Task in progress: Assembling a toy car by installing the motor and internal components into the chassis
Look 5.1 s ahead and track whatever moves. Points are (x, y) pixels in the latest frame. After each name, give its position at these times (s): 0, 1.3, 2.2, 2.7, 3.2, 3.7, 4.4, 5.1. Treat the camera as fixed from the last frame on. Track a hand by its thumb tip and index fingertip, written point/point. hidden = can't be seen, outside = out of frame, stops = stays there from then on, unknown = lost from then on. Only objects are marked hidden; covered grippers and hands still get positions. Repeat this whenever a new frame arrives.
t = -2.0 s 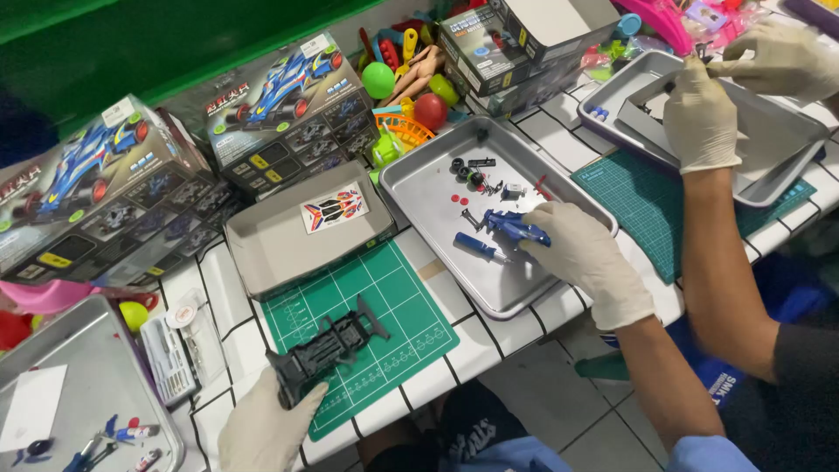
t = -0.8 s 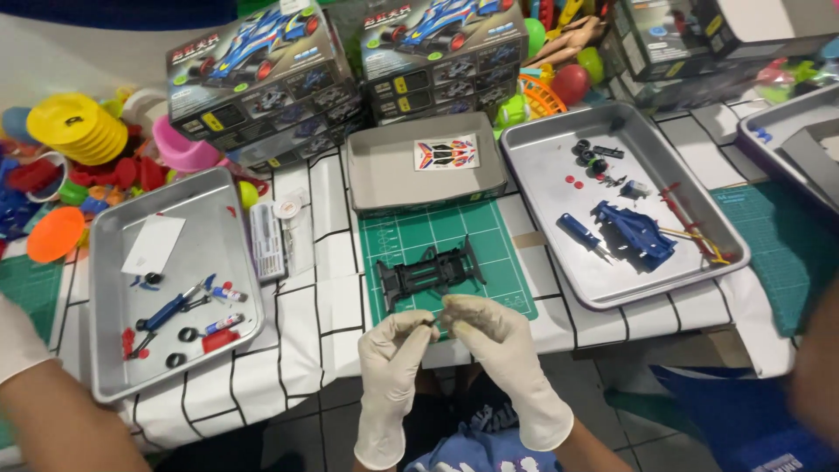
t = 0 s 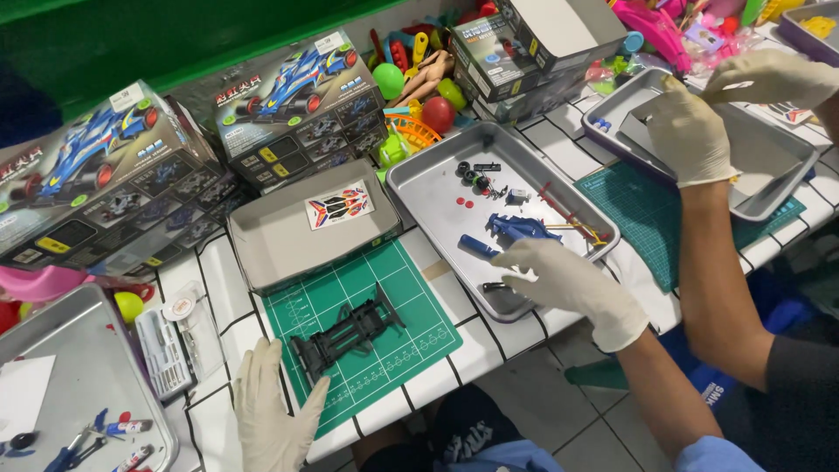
black toy car chassis: (347, 336) (347, 336) (361, 347) (363, 349) (368, 337) stops
tiny metal contact piece: hidden hidden hidden hidden (499, 188) (467, 197) (440, 291) (402, 423)
left hand: (322, 379)/(271, 345) (328, 386)/(285, 346) (362, 405)/(313, 357) (352, 418)/(305, 369) (368, 420)/(318, 375) (392, 401)/(360, 366) (384, 417)/(387, 423) (379, 434)/(384, 421)
right hand: (506, 285)/(493, 264) (515, 181)/(510, 161) (488, 257)/(486, 242) (519, 206)/(525, 203) (491, 194)/(484, 191) (478, 207)/(471, 202) (381, 430)/(372, 410) (417, 418)/(425, 397)

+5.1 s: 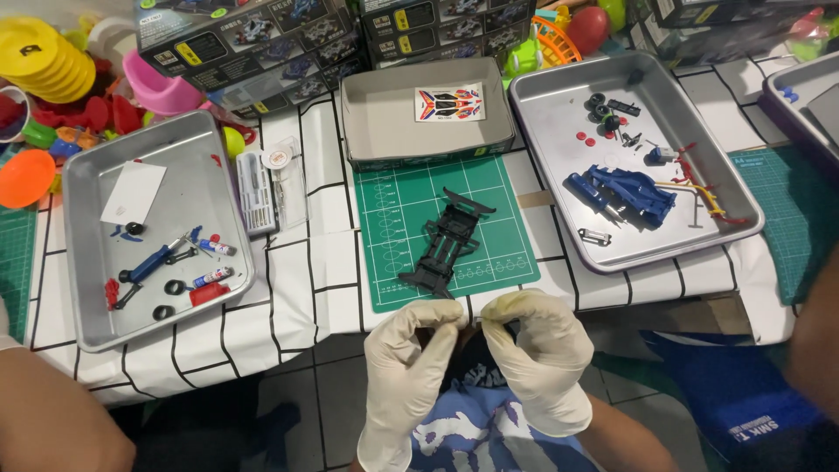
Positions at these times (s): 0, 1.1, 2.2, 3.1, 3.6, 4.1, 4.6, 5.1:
tiny metal contact piece: (475, 321) (474, 301) (461, 292) hidden hidden hidden hidden hidden
left hand: (450, 323)/(458, 314) (462, 310)/(465, 297) (458, 292)/(446, 290) (461, 264)/(426, 236) (464, 261)/(429, 233) (469, 262)/(435, 233) (468, 268)/(438, 236) (475, 268)/(442, 235)
right hand: (487, 323)/(507, 305) (489, 307)/(506, 290) (473, 309)/(485, 292) (472, 231)/(468, 219) (472, 226)/(473, 215) (469, 236)/(464, 221) (471, 231)/(465, 221) (480, 241)/(471, 225)

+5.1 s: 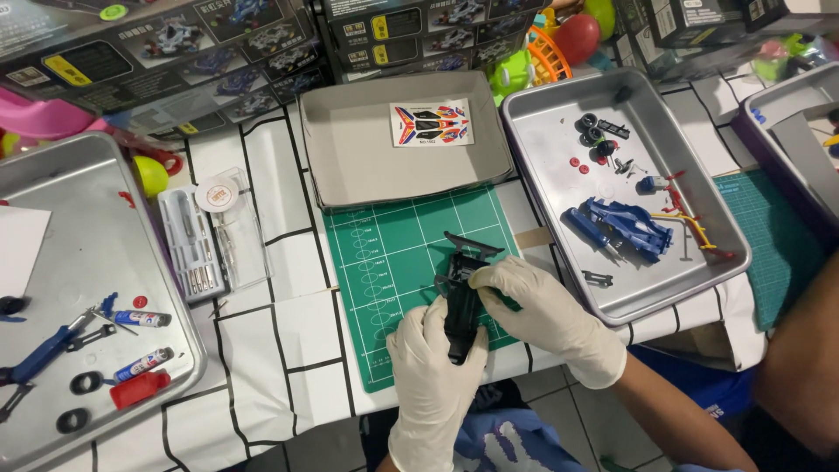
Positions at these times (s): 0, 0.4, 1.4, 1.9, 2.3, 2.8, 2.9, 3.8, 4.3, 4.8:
right hand: (485, 298)/(477, 284) (472, 298)/(471, 273) (485, 291)/(479, 260) (476, 289)/(471, 256) (475, 283)/(466, 254) (474, 288)/(472, 253) (473, 291)/(469, 257) (481, 282)/(483, 250) (474, 282)/(469, 252) (480, 289)/(475, 252)

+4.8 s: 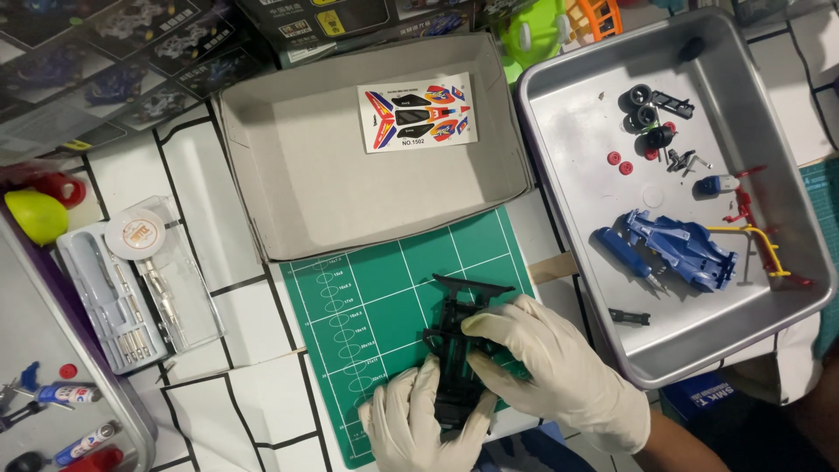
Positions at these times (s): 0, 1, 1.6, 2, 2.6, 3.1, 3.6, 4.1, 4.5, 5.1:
black toy car chassis: (456, 357) (457, 335) stops
tiny metal contact piece: hidden hidden hidden hidden outside outside (479, 453) (473, 390) (478, 351) (476, 357)
left hand: (490, 396)/(430, 359) outside/(285, 435) unknown
right hand: (480, 362)/(474, 325) (695, 170)/(697, 139) (719, 215)/(716, 187) (696, 187)/(696, 176) outside outside (499, 469)/(496, 448) (491, 399)/(482, 370) (495, 353)/(508, 307) (500, 375)/(497, 351)

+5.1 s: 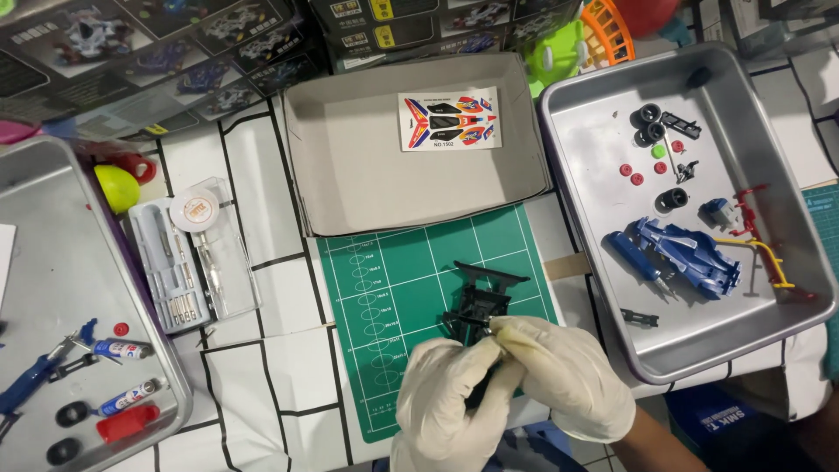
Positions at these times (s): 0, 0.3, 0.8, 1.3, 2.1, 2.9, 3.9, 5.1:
black toy car chassis: (477, 319) (477, 319) (481, 333) (482, 333) (478, 335) (478, 331) (487, 337) (493, 402)
tiny metal contact piece: (492, 333) (490, 319) (487, 299) (489, 297) hidden hidden hidden hidden
left hand: (515, 361)/(495, 344) (500, 418)/(443, 345) (514, 417)/(445, 341) (517, 419)/(448, 344) (516, 419)/(450, 344) (516, 411)/(450, 341) (517, 411)/(445, 338) (502, 421)/(447, 397)
right hand: (511, 354)/(511, 327) (497, 315)/(498, 293) (489, 315)/(500, 294) (490, 312)/(499, 297) (490, 299)/(492, 268) (491, 306)/(487, 266) (502, 321)/(498, 289) (733, 364)/(737, 335)

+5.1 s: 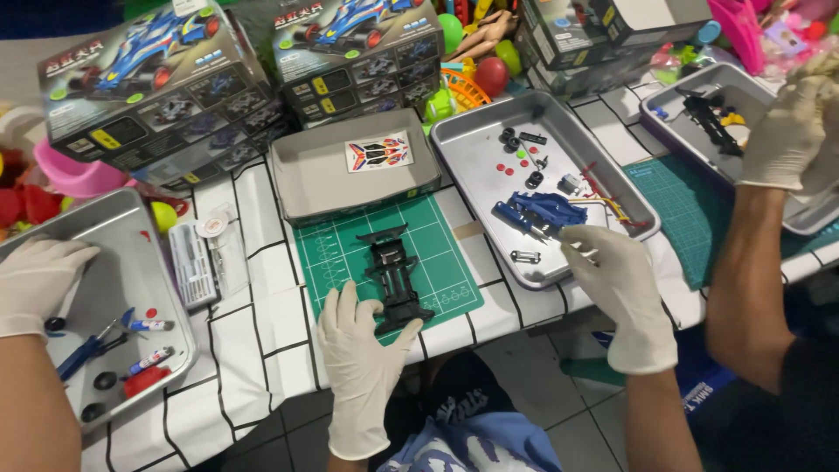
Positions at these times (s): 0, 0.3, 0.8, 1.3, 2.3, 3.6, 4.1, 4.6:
blue toy car body shell: (548, 212) (548, 212) (528, 205) (550, 162) (426, 301) (553, 227) stops
small electric motor: (570, 185) (570, 185) (570, 185) (570, 185) (570, 185) (568, 182) (542, 168) (556, 171)
left hand: (421, 326)/(377, 311) (426, 325)/(377, 311) (389, 320)/(343, 273) (399, 378)/(368, 338) (430, 348)/(431, 327) (397, 343)/(378, 325) stops
right hand: (566, 248)/(564, 230) (524, 266)/(520, 248) (532, 218)/(533, 202) (563, 168)/(557, 158) (448, 358)/(460, 314) (580, 183)/(582, 171) (530, 181)/(530, 170) (542, 182)/(541, 170)

